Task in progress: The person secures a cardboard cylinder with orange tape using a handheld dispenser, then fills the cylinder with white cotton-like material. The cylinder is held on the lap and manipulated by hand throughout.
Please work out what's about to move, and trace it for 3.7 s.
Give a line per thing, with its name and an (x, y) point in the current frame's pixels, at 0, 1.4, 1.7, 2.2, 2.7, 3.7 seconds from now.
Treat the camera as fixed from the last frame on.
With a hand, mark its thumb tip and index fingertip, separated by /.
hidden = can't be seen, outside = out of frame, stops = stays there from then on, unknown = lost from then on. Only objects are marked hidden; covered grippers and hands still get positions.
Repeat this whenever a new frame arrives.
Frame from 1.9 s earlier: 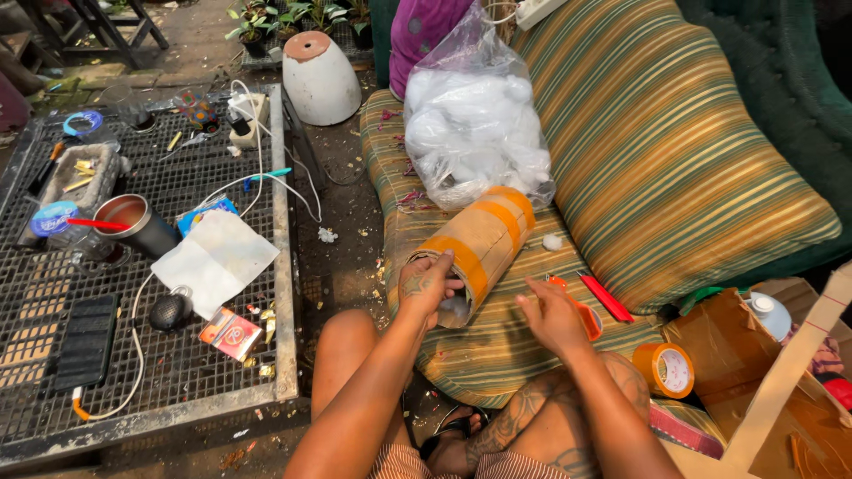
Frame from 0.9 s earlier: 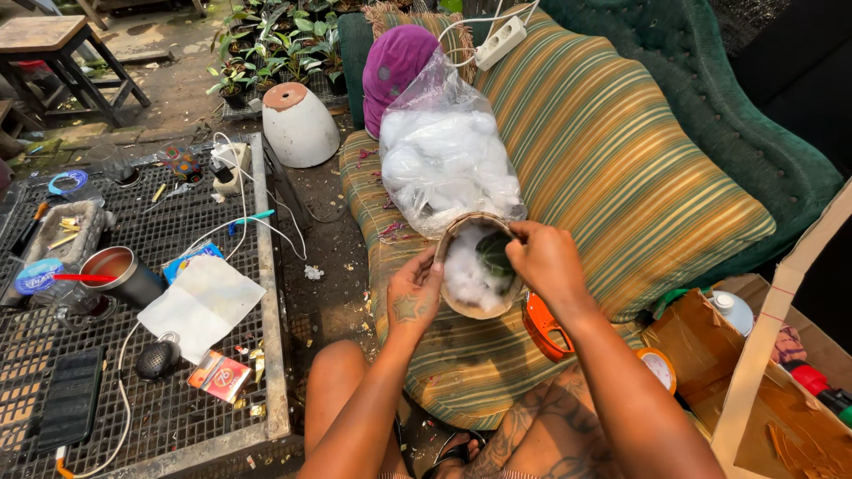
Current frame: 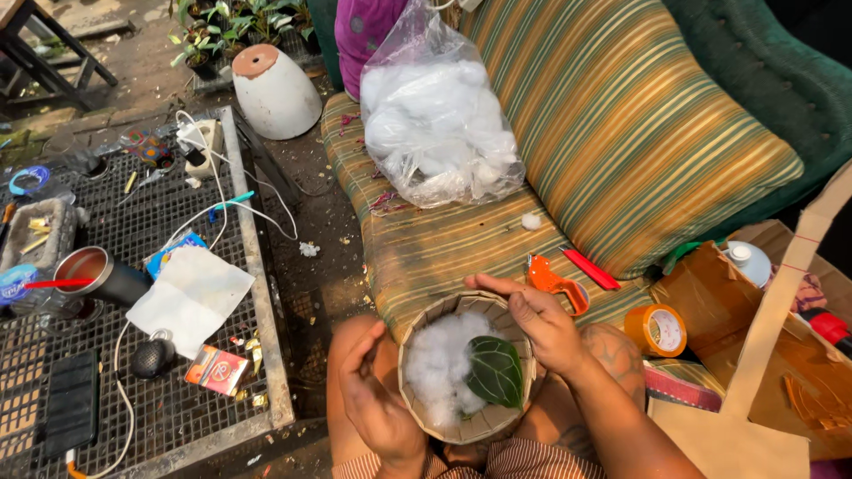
cardboard cylinder with orange tape: (467, 367) (513, 305) (508, 318) (500, 299) (470, 305) (473, 354)
left hand: (357, 383)/(378, 338) (474, 368)/(422, 296) (516, 404)/(425, 316) (479, 375)/(431, 271) (451, 366)/(413, 273) (458, 429)/(459, 415)
right hand: (510, 298)/(480, 278) (500, 372)/(556, 345) (527, 396)/(604, 307) (514, 394)/(579, 293) (479, 374)/(538, 273) (476, 435)/(502, 402)

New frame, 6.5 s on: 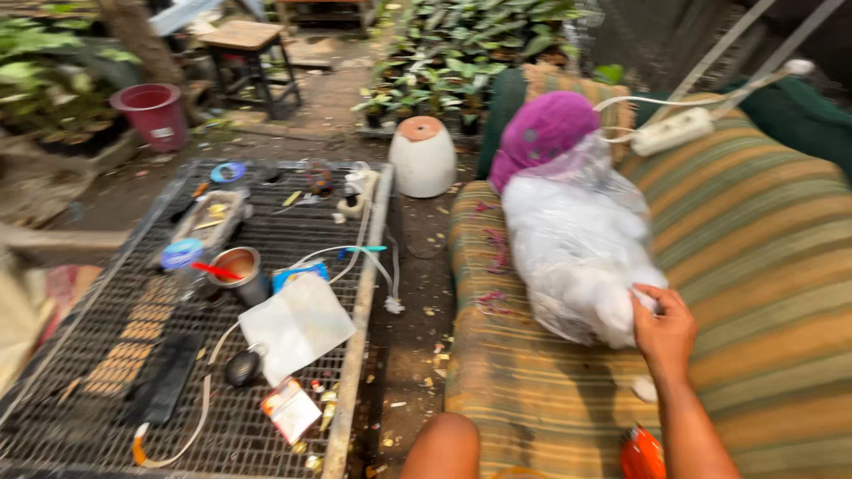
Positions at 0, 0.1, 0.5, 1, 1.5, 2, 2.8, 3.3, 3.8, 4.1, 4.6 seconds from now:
clear plastic bag of white stuffing: (579, 246) (572, 246) (558, 263) (586, 316) stops
wad of white stuffing: (615, 303) (650, 301) (588, 362) (555, 388) (635, 471) outside outside outside outside outside outside
right hand: (630, 299)/(637, 289) (657, 302)/(666, 294) (597, 358)/(616, 348) (553, 404)/(553, 393) outside/(652, 458) outside outside outside outside outside outside

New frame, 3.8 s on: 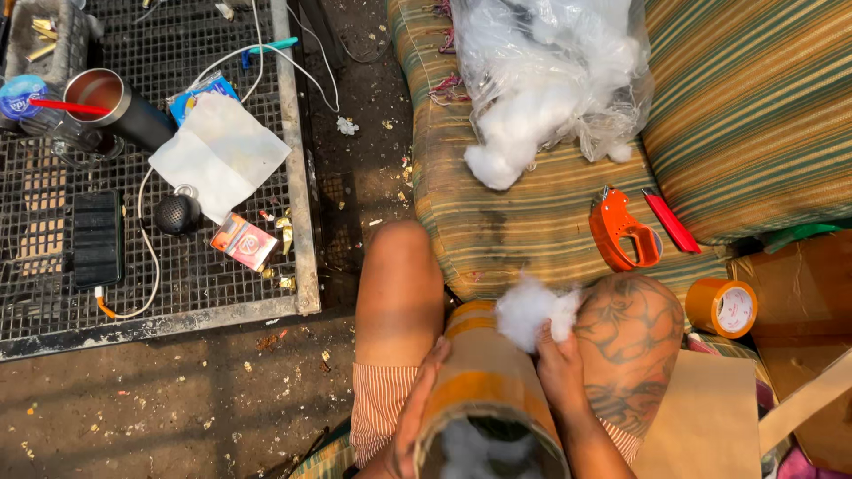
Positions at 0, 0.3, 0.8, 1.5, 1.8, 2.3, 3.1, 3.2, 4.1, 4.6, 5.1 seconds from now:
cardboard cylinder with orange tape: (489, 397) (532, 400) (554, 402) (550, 413) (550, 413) (550, 413) (540, 392) (535, 391) (540, 396) (571, 460) (571, 460)
wad of white stuffing: (535, 313) (557, 290) (553, 282) (459, 272) (518, 270) (512, 382) (428, 399) (427, 399) (439, 403) (537, 427) (438, 337)
left hand: (412, 454)/(432, 366) (487, 466)/(464, 323) (485, 445)/(496, 319) (459, 248)/(461, 254) (511, 281)/(524, 247) (527, 384)/(535, 366) outside/(486, 466) outside/(483, 470) outside (529, 459)/(543, 416) (499, 344)/(482, 331)
right hand: (546, 325)/(532, 309) (562, 293)/(544, 288) (559, 287)/(549, 279) (562, 247)/(556, 238) (584, 245)/(587, 222) (721, 337)/(726, 326) outside/(633, 473) outside/(633, 474) outside (604, 464)/(604, 395) (729, 376)/(713, 354)

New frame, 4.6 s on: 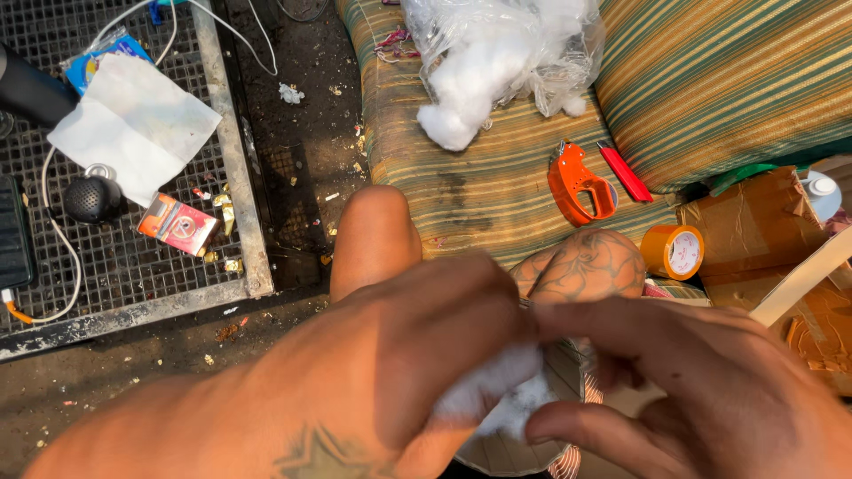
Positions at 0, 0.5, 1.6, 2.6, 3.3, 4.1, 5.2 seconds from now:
cardboard cylinder with orange tape: (526, 412) (526, 412) (492, 349) (493, 360) (493, 360) (482, 347) (460, 373)
wad of white stuffing: (490, 383) (379, 302) hidden (429, 420) (433, 404) hidden (363, 368)
left hand: (483, 418)/(495, 372) (447, 302)/(428, 291) (440, 457)/(444, 437) (447, 437)/(469, 387) (470, 391)/(459, 374) (440, 454)/(445, 443) (380, 383)/(384, 327)
right hand: (561, 410)/(558, 343) (674, 309)/(659, 289) (528, 422)/(515, 402) (543, 444)/(499, 397) (579, 376)/(562, 371) (519, 400)/(507, 385) (517, 395)/(498, 385)

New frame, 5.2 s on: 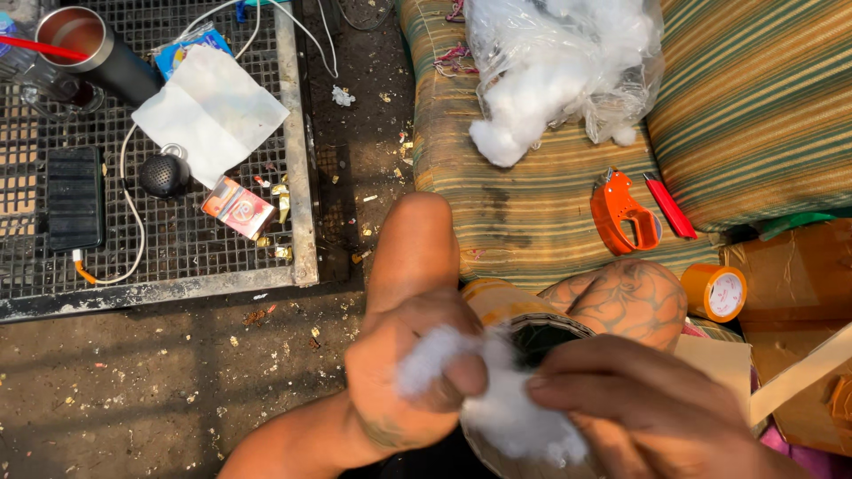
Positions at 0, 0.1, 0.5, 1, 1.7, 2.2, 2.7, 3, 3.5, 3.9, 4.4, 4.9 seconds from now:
cardboard cylinder with orange tape: (526, 373) (526, 373) (511, 358) (513, 354) (498, 336) (498, 336) (513, 360) (509, 359) (512, 340) (512, 340) (513, 357) (575, 396)
wad of white stuffing: (439, 357) (381, 333) (418, 384) (425, 390) (439, 358) (356, 363) (429, 393) (420, 387) (454, 368) (361, 338) (438, 378) (453, 308)
left hand: (460, 372)/(458, 322) (415, 326)/(409, 303) (430, 448)/(456, 327) (438, 445)/(462, 330) (453, 434)/(451, 299) (413, 368)/(376, 366) (451, 427)/(468, 364) (447, 424)/(459, 365) (452, 416)/(452, 346) (411, 327)/(392, 334) (466, 399)/(455, 366) (566, 373)/(600, 340)
right hand: (574, 407)/(561, 394) (629, 386)/(617, 375) (539, 411)/(505, 381) (520, 420)/(481, 384) (500, 442)/(462, 390) (629, 386)/(616, 373) (530, 396)/(512, 367) (537, 411)/(507, 369) (500, 450)/(480, 400) (648, 366)/(649, 356) (540, 393)/(520, 359) (755, 391)/(782, 373)

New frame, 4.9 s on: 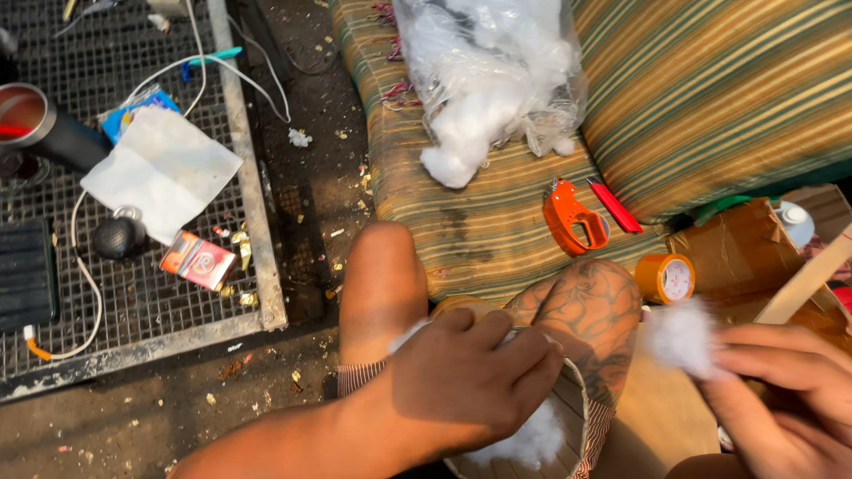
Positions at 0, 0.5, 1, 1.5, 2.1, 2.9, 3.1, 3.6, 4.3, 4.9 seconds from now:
cardboard cylinder with orange tape: (526, 406) (541, 375) (525, 370) (540, 378) (560, 330) (503, 383) (491, 388) (506, 390) (506, 390) (518, 364)
wad of white stuffing: (407, 335) hidden hidden hidden (505, 363) (437, 348) (423, 343) (389, 327) (457, 321) hidden
left hand: (521, 384)/(546, 348) (502, 428)/(524, 407) (491, 432)/(524, 408) (510, 413)/(540, 388) (585, 387)/(542, 356) (468, 353)/(462, 320) (459, 350)/(446, 325) (455, 323)/(438, 301) (516, 322)/(520, 304) (505, 435)/(535, 411)
right hand: (704, 373)/(723, 353) (640, 406)/(642, 382) (568, 390)/(548, 347) (604, 388)/(577, 348) (547, 392)/(550, 382) (508, 371)/(502, 348) (500, 375)/(489, 338) (518, 394)/(493, 353) (712, 338)/(738, 329) (617, 387)/(636, 361)

